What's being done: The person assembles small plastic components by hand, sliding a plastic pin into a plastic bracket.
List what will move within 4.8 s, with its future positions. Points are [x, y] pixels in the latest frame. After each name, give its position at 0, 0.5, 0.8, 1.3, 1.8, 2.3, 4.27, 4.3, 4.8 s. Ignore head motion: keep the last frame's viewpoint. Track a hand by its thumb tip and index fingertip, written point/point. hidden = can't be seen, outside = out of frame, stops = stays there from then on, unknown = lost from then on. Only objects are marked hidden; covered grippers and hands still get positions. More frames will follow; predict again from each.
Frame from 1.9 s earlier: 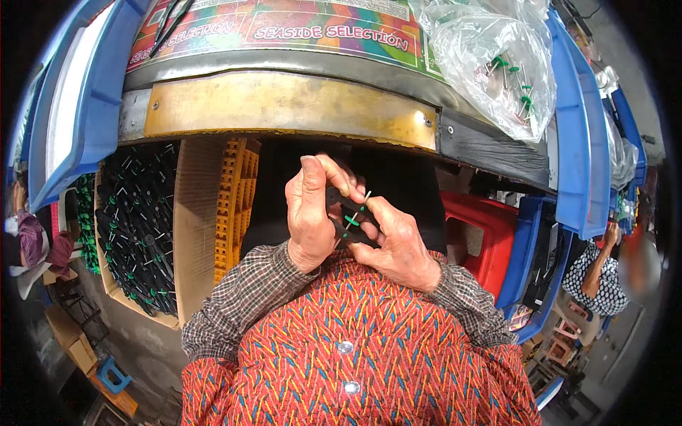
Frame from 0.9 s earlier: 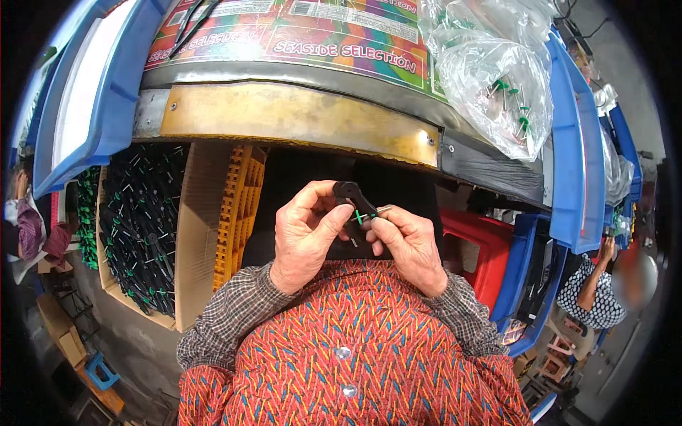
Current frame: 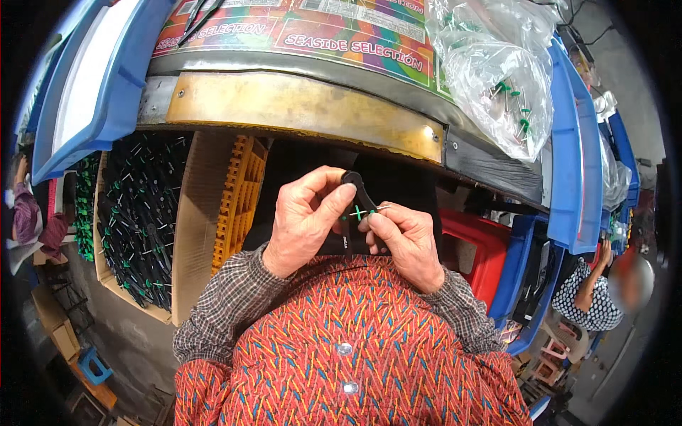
black drawing compass with green wheel: [357, 210] [355, 209] [357, 209] [356, 212] [356, 212] [355, 212] [316, 208] [302, 206] [123, 207]
left hand: [351, 191]/[354, 186] [350, 185]/[354, 185] [353, 187]/[358, 187] [354, 188]/[358, 188] [353, 189]/[357, 189] [352, 189]/[355, 189] [305, 181]/[308, 183] [292, 180]/[295, 180] [107, 189]/[110, 187]
right hand: [371, 219]/[363, 231] [366, 218]/[359, 225] [358, 218]/[357, 214] [355, 221]/[356, 219] [355, 223]/[358, 220] [349, 223]/[354, 222] [355, 220]/[354, 209] [355, 220]/[353, 209] [352, 215]/[350, 208]

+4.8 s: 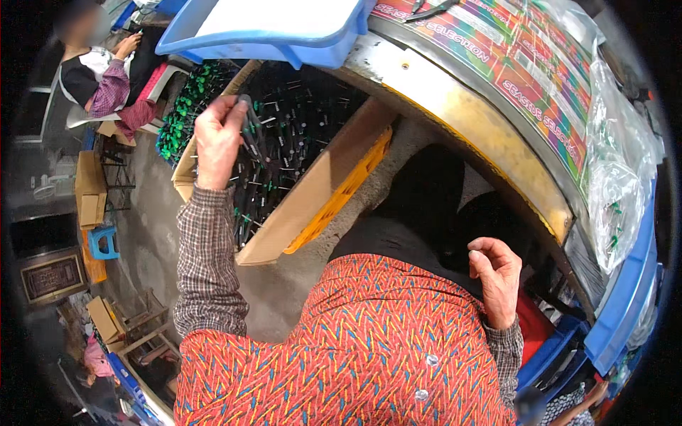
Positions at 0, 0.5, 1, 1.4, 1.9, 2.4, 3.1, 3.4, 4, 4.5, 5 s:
black drawing compass with green wheel: [253, 130] [220, 146] [203, 163] [223, 140] [232, 146] hidden hidden hidden hidden hidden hidden
blue plastic tray with white liner: [272, 21] [272, 21] [272, 21] [272, 21] [272, 21] [272, 21] [272, 21] [272, 21] outside [259, 19] [264, 113]
left hand: [244, 104]/[246, 103] [210, 122]/[213, 123] [192, 139]/[197, 139] [217, 122]/[213, 116] [223, 136]/[218, 125] [229, 140]/[224, 128] [225, 133]/[221, 120] [194, 63]/[221, 61] [205, 32]/[230, 35] [146, 132]/[167, 113] [138, 228]/[159, 214]
right hand: [472, 255]/[471, 248] [468, 254]/[467, 248] [465, 251]/[463, 246] [466, 252]/[464, 247] [463, 251]/[463, 246] [461, 251]/[460, 246] [460, 249]/[458, 246] [458, 249]/[457, 246] [460, 248]/[458, 244] [462, 249]/[460, 244] [480, 225]/[482, 188]

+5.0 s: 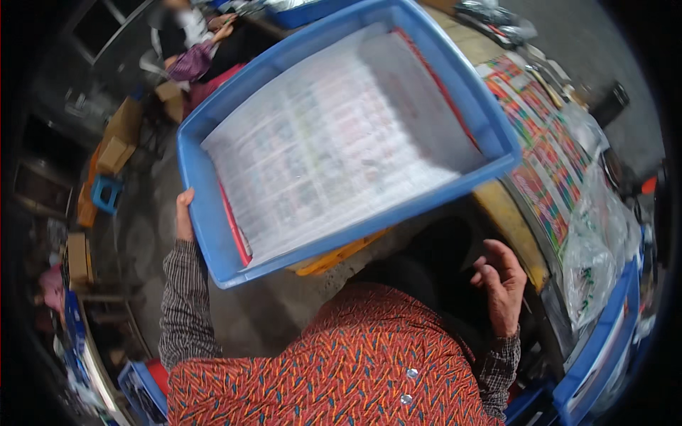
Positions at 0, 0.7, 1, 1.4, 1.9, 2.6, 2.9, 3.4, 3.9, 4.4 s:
blue plastic tray with white liner: [341, 147] [336, 222] [342, 236] [340, 244] [361, 244] [448, 245] [460, 241] [477, 242] [491, 240] [495, 242]
left hand: [187, 186]/[207, 187] [192, 224]/[203, 213] [191, 210]/[205, 211] [204, 204]/[221, 203] [266, 194]/[279, 194] [370, 232]/[376, 241] [398, 237]/[395, 232] [432, 245]/[435, 256] [437, 245]/[440, 254] [446, 251]/[442, 253]
right hand: [483, 269]/[488, 244] [452, 320]/[470, 281] [449, 325]/[461, 294] [463, 306]/[462, 300] [503, 292]/[495, 301] [540, 282]/[536, 277] [536, 274]/[531, 266] [537, 268]/[535, 260] [554, 274]/[551, 266] [558, 255]/[553, 248]

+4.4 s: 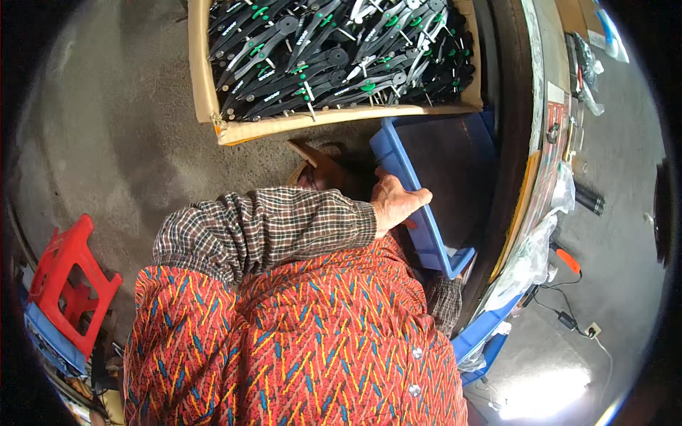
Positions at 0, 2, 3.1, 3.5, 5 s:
blue plastic tray with white liner: [439, 190] [429, 155] [428, 161] [432, 168] [436, 152]
left hand: [427, 193]/[411, 185] [405, 164]/[414, 161] [398, 166]/[407, 166] [395, 172]/[405, 171] [427, 156]/[430, 154]
right hand: [482, 238]/[477, 226] [455, 200]/[457, 192] [455, 203]/[473, 193] [468, 208]/[467, 199] unknown

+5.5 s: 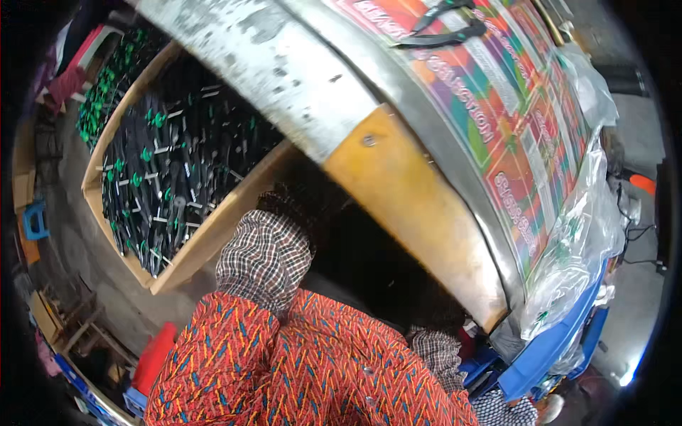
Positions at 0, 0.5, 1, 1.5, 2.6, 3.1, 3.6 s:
left hand: [430, 127]/[440, 127] [457, 132]/[462, 131] [461, 146]/[463, 142] [456, 161]/[457, 153] [427, 191]/[430, 177] [418, 211]/[422, 195] [404, 218]/[408, 201]

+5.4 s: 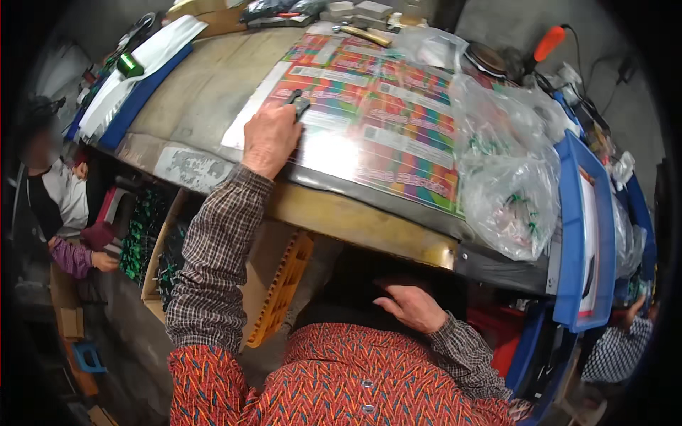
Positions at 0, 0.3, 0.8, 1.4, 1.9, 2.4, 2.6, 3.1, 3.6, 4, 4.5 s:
black plastic compass leg: [298, 111] [298, 115] [317, 129] [332, 141] [348, 172] [396, 234] [407, 252] [392, 259] [381, 265] stops
metal pin with green wheel: hidden hidden hidden [509, 198] [523, 204] [493, 257] [451, 275] [423, 278] [411, 280] stops
left hand: [301, 126]/[293, 113] [292, 121]/[286, 118] [310, 134]/[308, 128] [331, 149]/[332, 137] [348, 179]/[351, 169] [398, 246]/[401, 237] [412, 263]/[414, 252] [401, 270]/[399, 267] [389, 276]/[389, 274] stops
right hand: [380, 305]/[381, 289] [397, 316]/[398, 291] [513, 228]/[521, 216] [514, 205]/[518, 203] [530, 210]/[530, 210] [494, 267]/[498, 253] [457, 283]/[457, 268] [431, 282]/[433, 272] [422, 283]/[428, 284] [415, 287]/[422, 286] [417, 287]/[419, 287]

